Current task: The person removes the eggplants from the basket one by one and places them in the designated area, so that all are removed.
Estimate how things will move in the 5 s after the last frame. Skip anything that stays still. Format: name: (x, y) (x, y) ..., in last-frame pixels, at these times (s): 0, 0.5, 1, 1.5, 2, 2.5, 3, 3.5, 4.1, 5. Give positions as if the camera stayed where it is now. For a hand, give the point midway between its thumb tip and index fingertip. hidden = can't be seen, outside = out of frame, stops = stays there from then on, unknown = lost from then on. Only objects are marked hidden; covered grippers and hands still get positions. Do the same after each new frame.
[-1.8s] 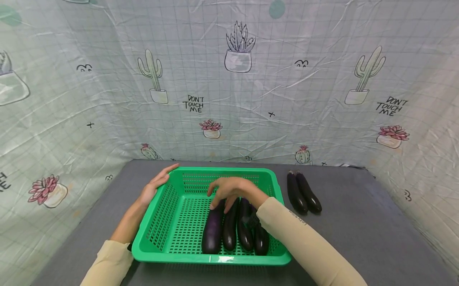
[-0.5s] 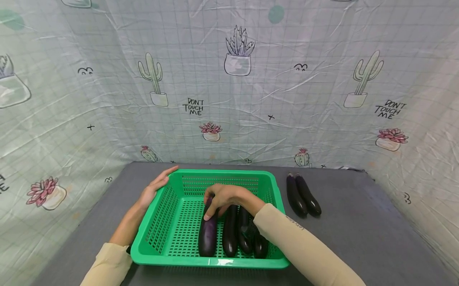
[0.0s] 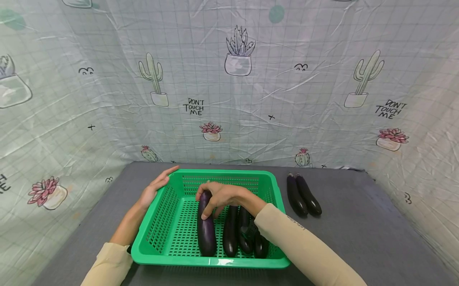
thick purple eggplant: (206, 222) (207, 211) (213, 199) (226, 191) (251, 180) (280, 175) (303, 176) (324, 174) (331, 180) (326, 191)
right hand: (198, 210) (199, 198) (209, 183) (222, 171) (253, 154) (287, 152) (303, 156) (324, 153) (328, 160) (320, 173)

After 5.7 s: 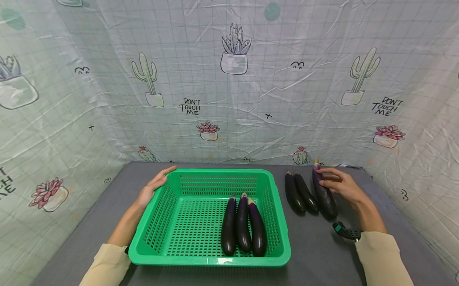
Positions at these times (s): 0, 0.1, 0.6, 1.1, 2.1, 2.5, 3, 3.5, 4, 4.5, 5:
right hand: (317, 176) (316, 177) (314, 179) (313, 181) (314, 185) (314, 186) (314, 186) (314, 187) (314, 187) (314, 186) (317, 182)

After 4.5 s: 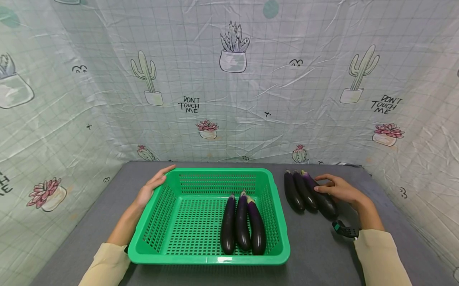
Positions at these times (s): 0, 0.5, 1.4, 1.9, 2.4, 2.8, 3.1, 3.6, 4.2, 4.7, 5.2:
slim dark eggplant: (227, 226) (227, 226) (227, 226) (227, 226) (227, 226) (227, 226) (227, 226) (227, 226) (218, 225) stops
right hand: (313, 185) (316, 180) (312, 158) (298, 157) (264, 165) (238, 175) (227, 186) (218, 200) (205, 215) (202, 222) (203, 221)

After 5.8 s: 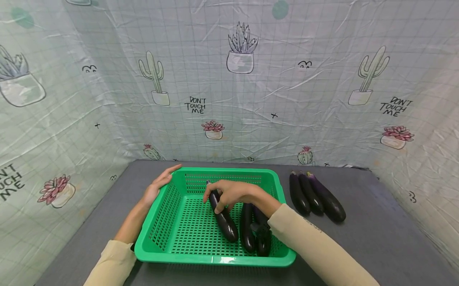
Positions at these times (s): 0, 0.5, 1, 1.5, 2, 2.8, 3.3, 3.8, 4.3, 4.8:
slim dark eggplant: (222, 215) (222, 209) (229, 202) (243, 194) (263, 188) (307, 177) (321, 179) (334, 181) (343, 182) (346, 183)
right hand: (208, 209) (208, 200) (215, 191) (229, 180) (251, 175) (303, 168) (318, 170) (331, 170) (338, 170) (342, 171)

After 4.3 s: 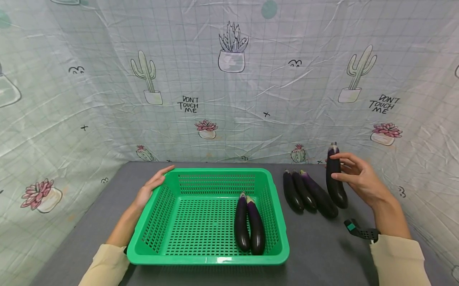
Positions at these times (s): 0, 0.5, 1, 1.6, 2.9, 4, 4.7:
slim dark eggplant: (334, 178) (337, 180) (339, 184) (337, 188) (335, 193) stops
right hand: (330, 166) (333, 168) (335, 172) (333, 175) (326, 177) stops

